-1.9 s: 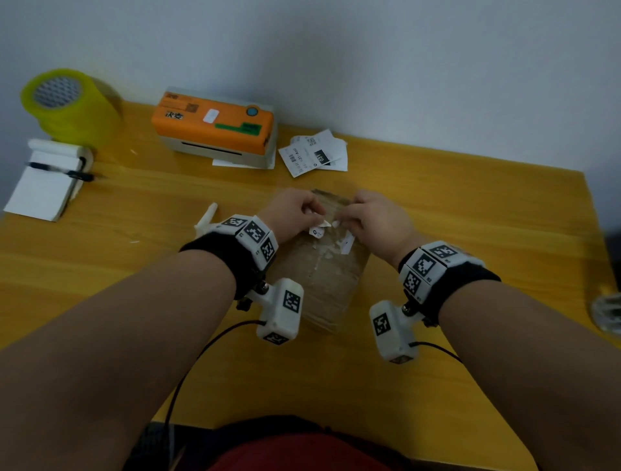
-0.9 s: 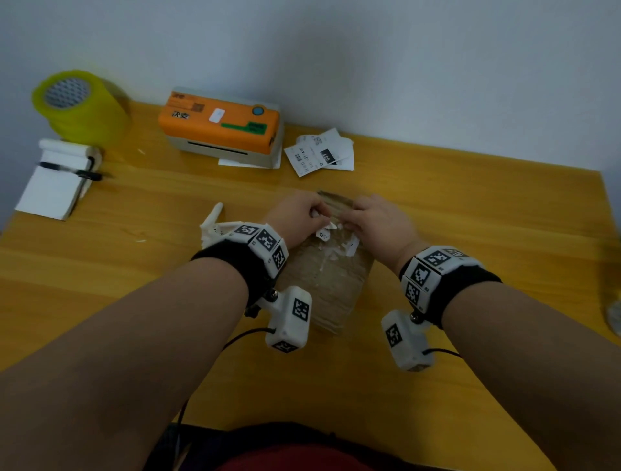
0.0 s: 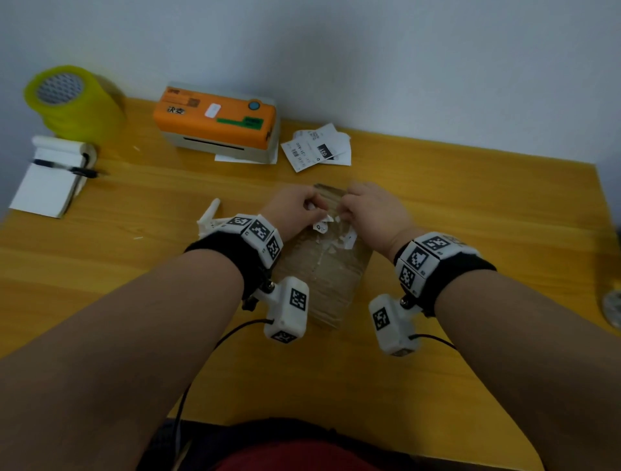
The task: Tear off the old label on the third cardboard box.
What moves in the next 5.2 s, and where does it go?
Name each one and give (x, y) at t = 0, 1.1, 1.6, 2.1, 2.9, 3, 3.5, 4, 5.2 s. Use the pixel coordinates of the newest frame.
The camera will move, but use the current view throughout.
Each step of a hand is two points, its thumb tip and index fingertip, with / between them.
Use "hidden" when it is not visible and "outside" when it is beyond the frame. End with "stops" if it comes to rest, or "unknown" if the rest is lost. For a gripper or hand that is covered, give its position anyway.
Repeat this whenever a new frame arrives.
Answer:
torn old label scrap: (321, 225) (322, 227) (322, 225) (323, 227) (322, 226) (322, 226) (322, 225) (322, 226) (350, 228)
left hand: (327, 209)/(326, 206) (327, 210)/(326, 208) (326, 209)/(325, 207) (326, 210)/(326, 208) (326, 211)/(325, 208) (327, 210)/(325, 207) (326, 209)/(324, 207) (325, 209)/(325, 206) (355, 210)/(352, 208)

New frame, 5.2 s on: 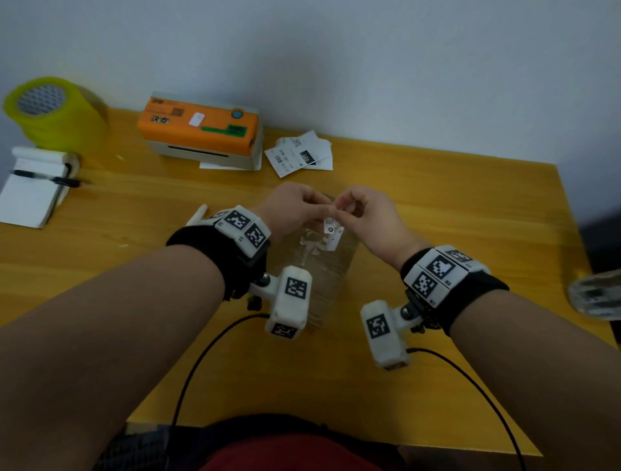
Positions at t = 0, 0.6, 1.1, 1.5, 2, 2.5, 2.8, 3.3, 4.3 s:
brown cardboard box: (312, 260) (312, 260) (315, 245) stops
torn old label scrap: (331, 227) (300, 219) (300, 227) stops
white old label strip: (335, 241) (335, 235) (335, 221) stops
left hand: (335, 210)/(333, 209) (307, 202)/(305, 205) (305, 210)/(301, 212) stops
right hand: (328, 209)/(332, 209) (348, 230)/(346, 229) (343, 211)/(339, 219) (345, 204)/(341, 210) (342, 205)/(342, 204) (348, 206)/(345, 213) (343, 204)/(342, 203) (341, 209)/(339, 215) (338, 207)/(342, 215)

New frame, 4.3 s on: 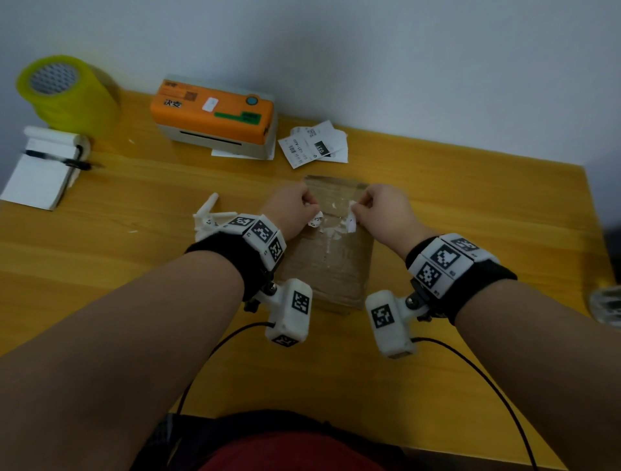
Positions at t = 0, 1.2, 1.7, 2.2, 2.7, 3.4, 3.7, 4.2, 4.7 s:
torn old label scrap: (315, 219) (315, 220) (315, 220) (315, 221) (315, 220) (311, 187) (256, 194) (218, 219) (213, 229)
white old label strip: (351, 218) (351, 212) (352, 211) (349, 213) (350, 214) (318, 175) (261, 179) (221, 208) (217, 226)
left hand: (317, 203)/(314, 202) (317, 203)/(314, 203) (317, 203)/(315, 203) (317, 203)/(314, 203) (318, 204)/(314, 204) (312, 170)/(312, 165) (254, 178)/(247, 178) (210, 207)/(211, 208) (199, 209)/(207, 207)
right hand: (354, 202)/(357, 210) (353, 215)/(364, 221) (350, 219)/(368, 218) (349, 212)/(359, 215) (352, 206)/(358, 202) (314, 169)/(319, 174) (256, 181)/(259, 188) (223, 210)/(223, 210) (266, 131)/(262, 136)

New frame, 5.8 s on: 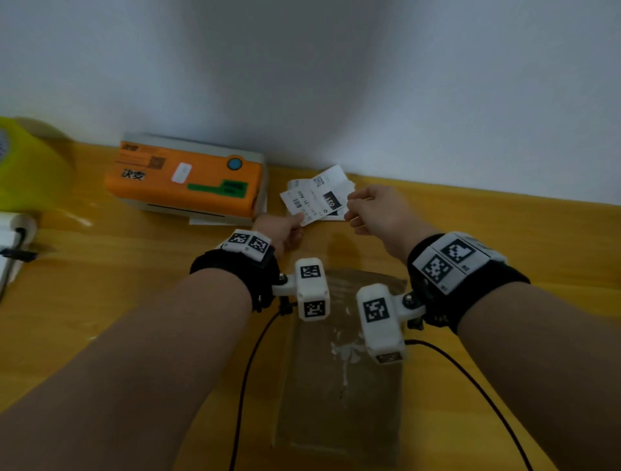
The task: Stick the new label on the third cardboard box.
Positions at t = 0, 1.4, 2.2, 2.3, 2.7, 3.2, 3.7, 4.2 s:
new printed shipping label: (316, 196) (466, 444) outside outside (414, 445) (398, 430) (397, 408) (385, 348)
left hand: (303, 218)/(301, 223) (422, 326)/(420, 352) (437, 367)/(439, 419) (437, 363)/(435, 420) (433, 330)/(440, 353) (427, 321)/(444, 379) (410, 301)/(430, 355) (404, 283)/(407, 314)
right hand: (352, 200)/(347, 198) (435, 326)/(428, 354) (444, 374)/(427, 371) (439, 371)/(425, 374) (444, 371)/(426, 343) (425, 345)/(404, 317) (421, 325)/(406, 325) (405, 305)/(401, 323)

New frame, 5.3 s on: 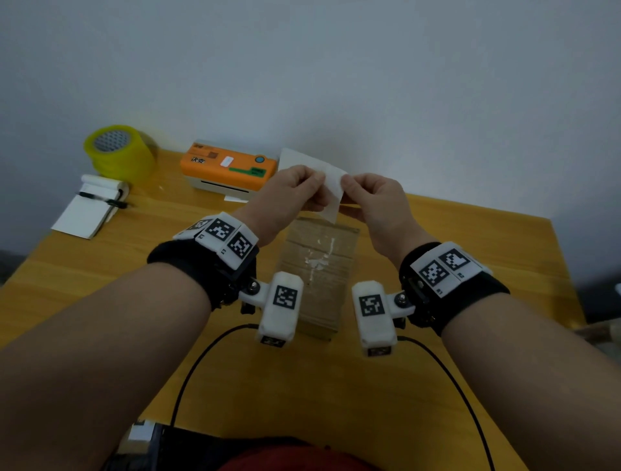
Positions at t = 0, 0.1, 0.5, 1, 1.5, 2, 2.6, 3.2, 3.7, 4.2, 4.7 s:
new printed shipping label: (316, 181) (323, 179) (322, 179) (324, 180) (325, 179) (325, 177) (332, 190) (332, 191) (342, 198) (329, 208) (300, 204)
white label backing paper: hidden hidden hidden hidden hidden hidden hidden (313, 200) (287, 199) (262, 215) (236, 208)
left hand: (322, 173)/(328, 187) (335, 174)/(333, 187) (327, 190)/(327, 190) (331, 181)/(329, 192) (330, 182)/(333, 198) (329, 203)/(328, 210) (329, 194)/(334, 202) (318, 179)/(316, 195) (270, 190)/(263, 205) (237, 213)/(234, 230) (199, 208)/(196, 219)
right hand: (342, 180)/(334, 190) (337, 179)/(330, 187) (346, 180)/(339, 190) (327, 194)/(332, 207) (335, 192)/(339, 200) (327, 207)/(332, 211) (333, 183)/(326, 195) (341, 185)/(346, 197) (361, 192)/(365, 198) (357, 197)/(361, 203) (328, 193)/(329, 201)

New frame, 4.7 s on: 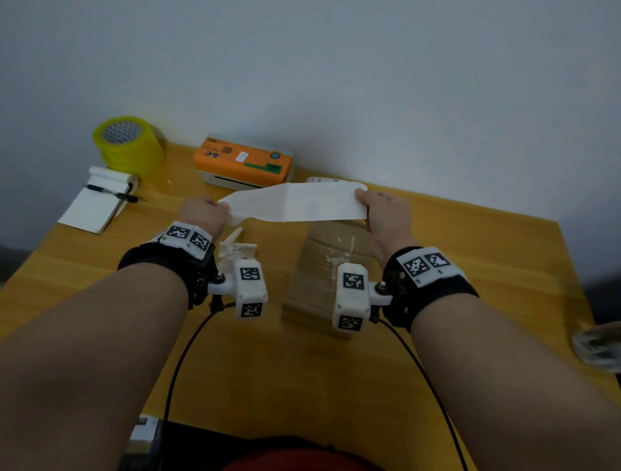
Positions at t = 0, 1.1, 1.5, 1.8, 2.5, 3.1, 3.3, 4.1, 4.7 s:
new printed shipping label: (327, 201) (315, 202) (333, 212) (344, 225) (340, 261) stops
white label backing paper: (254, 204) hidden hidden (222, 240) stops
left hand: (222, 203)/(217, 215) (290, 220)/(274, 193) (319, 203)/(311, 206) (331, 233)/(332, 227) (326, 252)/(322, 257) (327, 249)/(320, 257) (326, 251)/(321, 258) (323, 250)/(314, 256) (310, 245)/(301, 252)
right hand: (357, 190)/(360, 199) (342, 190)/(335, 192) (376, 178)/(351, 209) (368, 220)/(376, 220) (356, 241)/(360, 244) (356, 239)/(367, 232) (354, 240)/(361, 229) (334, 251)/(327, 228) (322, 307)/(313, 267)

